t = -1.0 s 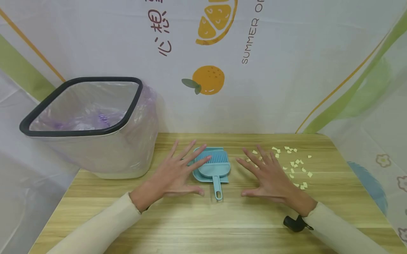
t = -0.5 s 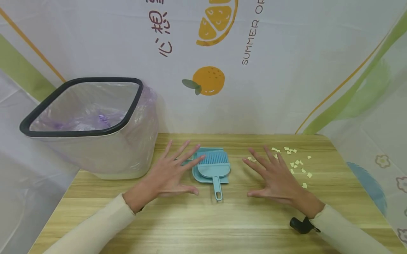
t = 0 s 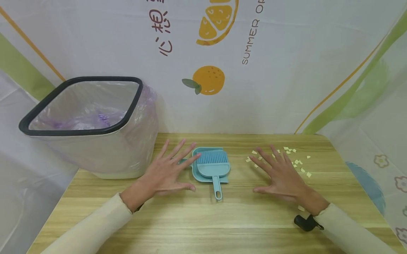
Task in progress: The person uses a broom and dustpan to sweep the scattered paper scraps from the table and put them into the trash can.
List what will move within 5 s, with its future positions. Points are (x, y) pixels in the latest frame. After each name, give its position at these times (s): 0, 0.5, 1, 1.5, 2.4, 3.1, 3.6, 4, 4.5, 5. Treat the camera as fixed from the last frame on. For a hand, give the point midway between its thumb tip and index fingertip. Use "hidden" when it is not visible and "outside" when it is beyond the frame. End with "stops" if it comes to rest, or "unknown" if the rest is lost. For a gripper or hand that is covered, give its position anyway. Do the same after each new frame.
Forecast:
light blue hand brush: (214, 169) (214, 169) (214, 169) (214, 169) (213, 168) (213, 167) (212, 166) (212, 165) (224, 150) (253, 148)
left hand: (194, 170) (191, 164) (186, 160) (188, 161) stops
right hand: (249, 172) (249, 170) (234, 165) (216, 172) (211, 178) (210, 176) (214, 172) (215, 170) (223, 157) (250, 145)

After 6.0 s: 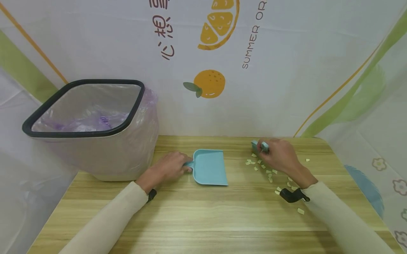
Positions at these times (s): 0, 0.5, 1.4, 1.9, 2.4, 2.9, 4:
light blue hand brush: (260, 148) (250, 153) (251, 152) (254, 159) (246, 159) (241, 157) (223, 156)
small bunch of yellow paper scraps: (256, 164) (252, 164) (246, 169) (246, 169) (243, 168) (237, 169) (222, 170)
right hand: (257, 152) (250, 157) (250, 156) (250, 157) (243, 157) (236, 155) (221, 154)

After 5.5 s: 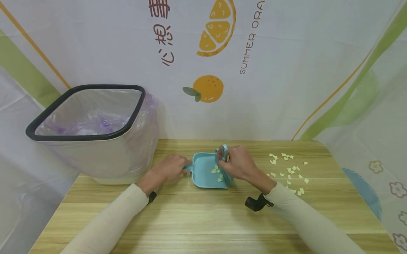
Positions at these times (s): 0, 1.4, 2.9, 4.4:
light blue dustpan: (208, 171) (208, 171) (208, 171) (210, 161)
light blue hand brush: (223, 164) (221, 163) (240, 168) (240, 168)
small bunch of yellow paper scraps: (217, 173) (214, 173) (213, 173) (215, 163)
left hand: (186, 173) (186, 173) (188, 170) (189, 161)
right hand: (218, 161) (218, 158) (236, 160) (236, 160)

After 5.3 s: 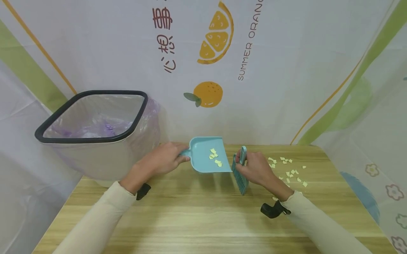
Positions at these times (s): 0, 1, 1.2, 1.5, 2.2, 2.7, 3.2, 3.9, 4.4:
light blue dustpan: (208, 155) (209, 142) (208, 140) (206, 137) (200, 123) (188, 116) (174, 111) (153, 108) (136, 107)
small bunch of yellow paper scraps: (215, 157) (217, 144) (216, 142) (214, 138) (211, 126) (198, 117) (185, 112) (165, 109) (148, 107)
left hand: (186, 156) (184, 147) (183, 146) (181, 141) (172, 130) (160, 123) (146, 118) (126, 117) (107, 115)

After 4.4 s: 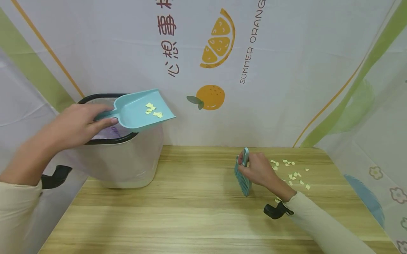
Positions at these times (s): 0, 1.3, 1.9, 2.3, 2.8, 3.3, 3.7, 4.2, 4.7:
light blue dustpan: (141, 110) (101, 111) (100, 109) (97, 98) (123, 98) (165, 114) (196, 135) (210, 150) (213, 163)
small bunch of yellow paper scraps: (153, 110) (114, 113) hidden hidden hidden hidden hidden hidden hidden
left hand: (113, 117) (68, 118) (62, 110) (64, 105) (90, 113) (131, 126) (164, 141) (181, 152) (190, 163)

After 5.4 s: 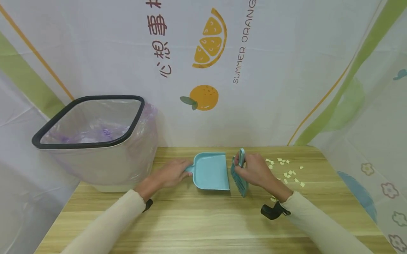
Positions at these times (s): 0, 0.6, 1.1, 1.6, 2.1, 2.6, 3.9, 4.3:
light blue hand brush: (239, 174) (239, 174) (239, 173) (239, 174) (243, 172) (264, 169) (289, 179) (275, 176)
right hand: (234, 166) (234, 166) (234, 166) (234, 166) (239, 164) (260, 159) (285, 171) (269, 168)

